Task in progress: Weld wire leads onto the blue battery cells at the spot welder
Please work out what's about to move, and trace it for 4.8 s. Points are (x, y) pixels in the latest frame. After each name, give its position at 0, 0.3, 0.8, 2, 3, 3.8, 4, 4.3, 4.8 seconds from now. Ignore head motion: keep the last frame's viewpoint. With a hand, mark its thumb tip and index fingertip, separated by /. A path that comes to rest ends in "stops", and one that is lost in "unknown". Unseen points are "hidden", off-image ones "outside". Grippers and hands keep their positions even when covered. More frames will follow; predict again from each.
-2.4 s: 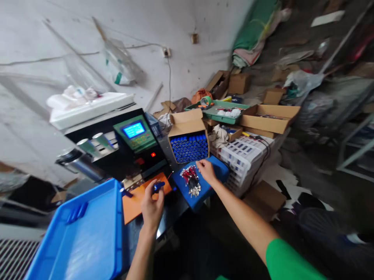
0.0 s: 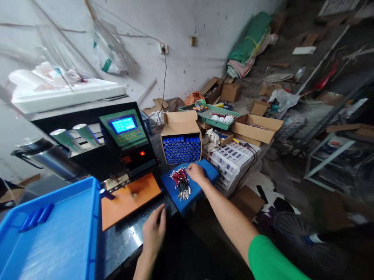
blue battery cell: (108, 194) (108, 194) (108, 194) (108, 194) (110, 206) (129, 196) stops
red and black wire lead: hidden hidden (184, 170) (174, 175) (144, 208) (139, 196) (134, 191) stops
left hand: (165, 212)/(166, 206) (166, 212)/(167, 207) (165, 213)/(167, 208) (160, 205)/(159, 199) (120, 202)/(110, 201) (134, 198)/(135, 194) stops
right hand: (187, 170)/(186, 171) (187, 172)/(185, 171) (186, 172)/(185, 170) (174, 169)/(177, 169) (149, 202)/(152, 202) (142, 191)/(145, 192) (134, 188)/(136, 191) (128, 190)/(130, 193) (129, 191)/(130, 193)

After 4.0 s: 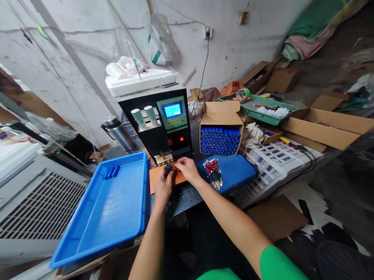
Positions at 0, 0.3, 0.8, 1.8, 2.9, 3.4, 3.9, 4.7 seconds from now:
red and black wire lead: (174, 165) (171, 163) (171, 163) (173, 169) (173, 177) (176, 171) (179, 166) (175, 163)
left hand: (173, 171)/(173, 166) (173, 171)/(172, 165) (172, 171)/(172, 166) (172, 171)/(173, 167) (171, 179)/(173, 181) (174, 179)/(175, 170) (174, 175)/(171, 166) (173, 171)/(173, 169)
right hand: (174, 163)/(176, 165) (169, 163)/(170, 165) (169, 164)/(170, 166) (174, 168)/(177, 172) (172, 175)/(174, 176) (178, 167)/(181, 170) (179, 163)/(181, 167) (175, 162)/(177, 165)

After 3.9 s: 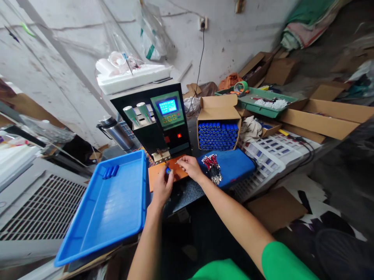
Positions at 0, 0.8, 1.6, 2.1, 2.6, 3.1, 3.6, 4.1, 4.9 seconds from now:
blue battery cell: (168, 170) (167, 165) (167, 167) (166, 167) (166, 167) (176, 168) (222, 126) (219, 121) hidden
red and black wire lead: (176, 163) (172, 161) (170, 161) (169, 161) (169, 162) hidden hidden hidden hidden
left hand: (172, 172)/(169, 163) (171, 168)/(171, 166) (170, 168)/(171, 168) (169, 168)/(171, 167) (171, 168)/(171, 166) (176, 171)/(178, 163) (187, 184)/(193, 176) unknown
right hand: (176, 160)/(179, 164) (173, 159)/(175, 162) (167, 161)/(168, 164) (167, 161)/(169, 164) (168, 161)/(170, 164) (176, 170)/(175, 164) (222, 130)/(222, 124) (219, 121)/(217, 118) (213, 151)/(214, 151)

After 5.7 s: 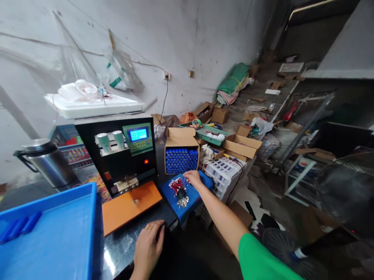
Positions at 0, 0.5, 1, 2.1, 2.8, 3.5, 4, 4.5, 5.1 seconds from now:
blue battery cell: (32, 222) (32, 222) (32, 222) (32, 222) hidden hidden (36, 238) (109, 202) (114, 201)
blue battery cell: (19, 228) (19, 228) (19, 228) (19, 228) hidden hidden (29, 242) (105, 204) (108, 202)
blue battery cell: (7, 233) (7, 233) (7, 233) (7, 233) hidden hidden (22, 246) (101, 206) (105, 203)
red and black wire lead: hidden (184, 178) (191, 164) (133, 222) (144, 207) (143, 210) (144, 211) (141, 203) (142, 198)
left hand: (163, 227)/(164, 222) (163, 227)/(164, 221) (163, 225)/(161, 220) (135, 222)/(137, 229) (42, 232)/(17, 239) (38, 232)/(32, 234) (59, 228)/(46, 240) (120, 195)/(114, 201) (120, 196)/(113, 200)
right hand: (183, 174)/(183, 176) (184, 176)/(185, 178) (192, 158)/(193, 160) (136, 221)/(137, 221) (139, 209)/(142, 213) (137, 211)/(142, 214) (139, 214)/(142, 215) (140, 203)/(139, 208) (140, 200)/(139, 203)

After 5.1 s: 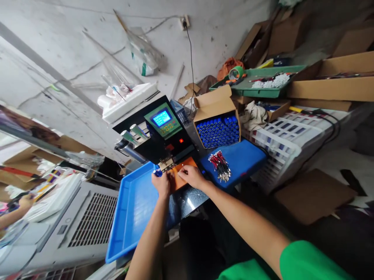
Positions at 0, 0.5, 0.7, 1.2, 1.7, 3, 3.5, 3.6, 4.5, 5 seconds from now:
blue battery cell: (160, 173) (172, 177) (174, 176) (175, 171) (176, 169) (170, 180) (175, 172) stops
left hand: (165, 168)/(162, 171) (166, 168)/(161, 168) (167, 168)/(161, 167) (155, 170)/(153, 170) (182, 173)/(185, 167) (177, 176)/(175, 174) (180, 173)/(180, 172) stops
right hand: (179, 172)/(179, 174) (179, 173)/(179, 174) (179, 172)/(179, 174) (179, 171)/(180, 173) (185, 163)/(186, 168) (185, 163)/(186, 168) (182, 165)/(184, 168) (180, 166)/(182, 168) (174, 168)/(175, 169) (175, 169)/(176, 170)

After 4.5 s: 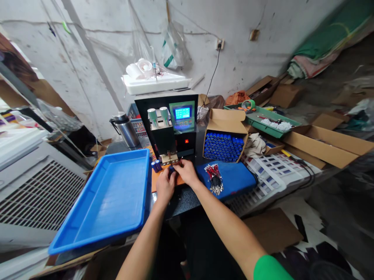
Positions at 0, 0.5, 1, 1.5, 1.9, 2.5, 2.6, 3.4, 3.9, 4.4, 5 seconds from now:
blue battery cell: (171, 170) (171, 169) (172, 169) (172, 170) (172, 169) (174, 169) (174, 169) (177, 175) (171, 173) (171, 170) (171, 168)
red and black wire lead: (175, 165) (174, 164) (175, 164) (176, 167) (179, 171) (178, 173) (175, 176) (183, 168) (182, 166) (181, 166) (176, 164)
left hand: (174, 172)/(174, 171) (174, 172)/(174, 171) (174, 172)/(174, 172) (175, 172)/(175, 171) (175, 172)/(174, 168) (173, 181)/(173, 181) (174, 180)/(173, 180) (178, 178)/(177, 167) (176, 173)/(175, 169) (176, 169)/(175, 166) (174, 170)/(174, 166)
right hand: (173, 164)/(173, 166) (174, 165)/(174, 167) (174, 165)/(173, 166) (177, 168)/(177, 170) (179, 169)/(181, 175) (178, 170)/(180, 174) (177, 174)/(178, 175) (185, 166)/(185, 169) (183, 164)/(184, 168) (182, 164)/(183, 168) (174, 162)/(177, 166)

